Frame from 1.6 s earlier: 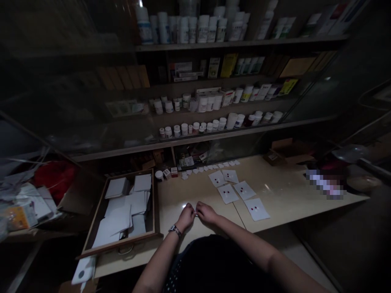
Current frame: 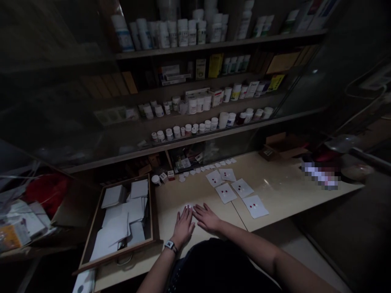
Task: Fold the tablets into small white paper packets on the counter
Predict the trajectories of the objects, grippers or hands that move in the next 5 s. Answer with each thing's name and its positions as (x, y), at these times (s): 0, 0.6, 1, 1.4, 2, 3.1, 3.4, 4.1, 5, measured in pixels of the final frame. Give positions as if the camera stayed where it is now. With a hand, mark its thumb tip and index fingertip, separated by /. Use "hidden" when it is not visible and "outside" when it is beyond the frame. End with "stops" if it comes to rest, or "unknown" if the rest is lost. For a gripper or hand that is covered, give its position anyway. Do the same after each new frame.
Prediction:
small folded white paper packet: (192, 208) (188, 179) stops
white paper wrapper with tablets: (214, 179) (214, 179) (214, 179) (214, 179) (209, 184) (192, 209) (193, 209) (192, 208) (190, 208)
left hand: (193, 223)/(192, 209) (183, 214)/(183, 209) (182, 217)/(183, 212) (187, 219)/(188, 214) (188, 221)/(190, 215) (187, 223)/(192, 221) stops
right hand: (198, 225)/(191, 212) (187, 188)/(186, 182) (205, 196)/(202, 189) (213, 192)/(213, 189) (208, 194)/(207, 191) (197, 224)/(193, 221) (198, 227)/(194, 223) (194, 217)/(194, 215) (194, 211)/(191, 210)

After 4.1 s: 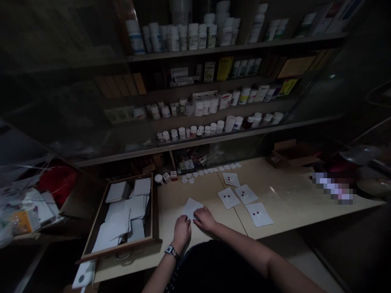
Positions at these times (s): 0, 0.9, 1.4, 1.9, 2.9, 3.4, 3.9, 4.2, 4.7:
left hand: (188, 225)/(192, 226) (188, 225)/(192, 225) (188, 225)/(191, 225) (194, 222)/(194, 221) (194, 224)/(193, 224) (192, 215)/(194, 217) (187, 212)/(190, 208) (187, 212)/(191, 208) (194, 217)/(194, 209)
right hand: (194, 220)/(195, 218) (194, 213)/(192, 213) (196, 224)/(190, 215) (202, 215)/(198, 214) (202, 218)/(199, 218) (199, 216)/(198, 217) (197, 209)/(196, 210) (196, 208)/(195, 209) (196, 209)/(194, 208)

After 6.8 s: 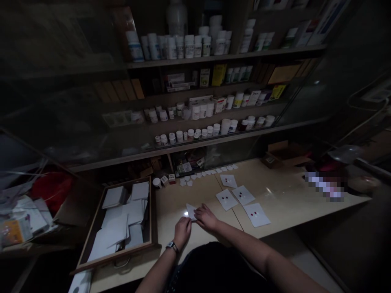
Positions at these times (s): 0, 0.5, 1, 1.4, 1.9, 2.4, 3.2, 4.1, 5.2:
left hand: (189, 221)/(192, 223) (188, 218)/(188, 210) (187, 216)/(188, 210) (189, 214)/(191, 214) (187, 210)/(187, 205) (188, 212)/(190, 210) (187, 215)/(191, 217) (190, 226)/(194, 218) (189, 219)/(192, 218)

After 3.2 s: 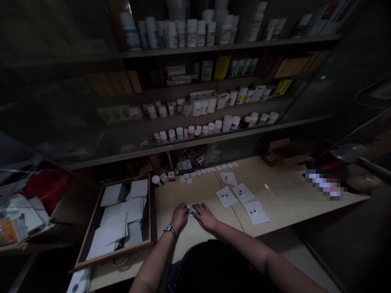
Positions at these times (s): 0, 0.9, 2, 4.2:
left hand: (187, 212)/(190, 214) (190, 223)/(194, 216) (189, 216)/(192, 215) (193, 228)/(196, 220)

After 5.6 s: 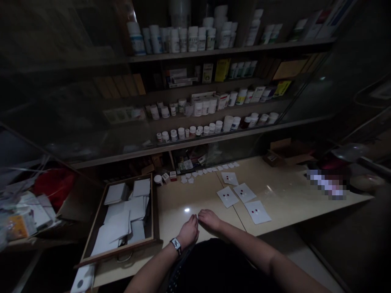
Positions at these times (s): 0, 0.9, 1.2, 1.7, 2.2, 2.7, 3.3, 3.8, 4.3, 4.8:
left hand: (197, 232)/(199, 219) (194, 235)/(200, 222) (196, 236)/(199, 221) (198, 231)/(200, 216) (196, 227)/(200, 214) (196, 228)/(199, 215) (198, 221)/(200, 215) (193, 223)/(197, 214) (195, 219)/(198, 221) (193, 217)/(196, 218)
right hand: (199, 220)/(198, 221) (205, 228)/(201, 227) (203, 228)/(196, 218) (205, 227)/(200, 220) (201, 223)/(202, 223) (201, 223)/(203, 224) (203, 225)/(200, 222) (199, 222)/(200, 223) (198, 219)/(197, 220) (199, 217)/(199, 217)

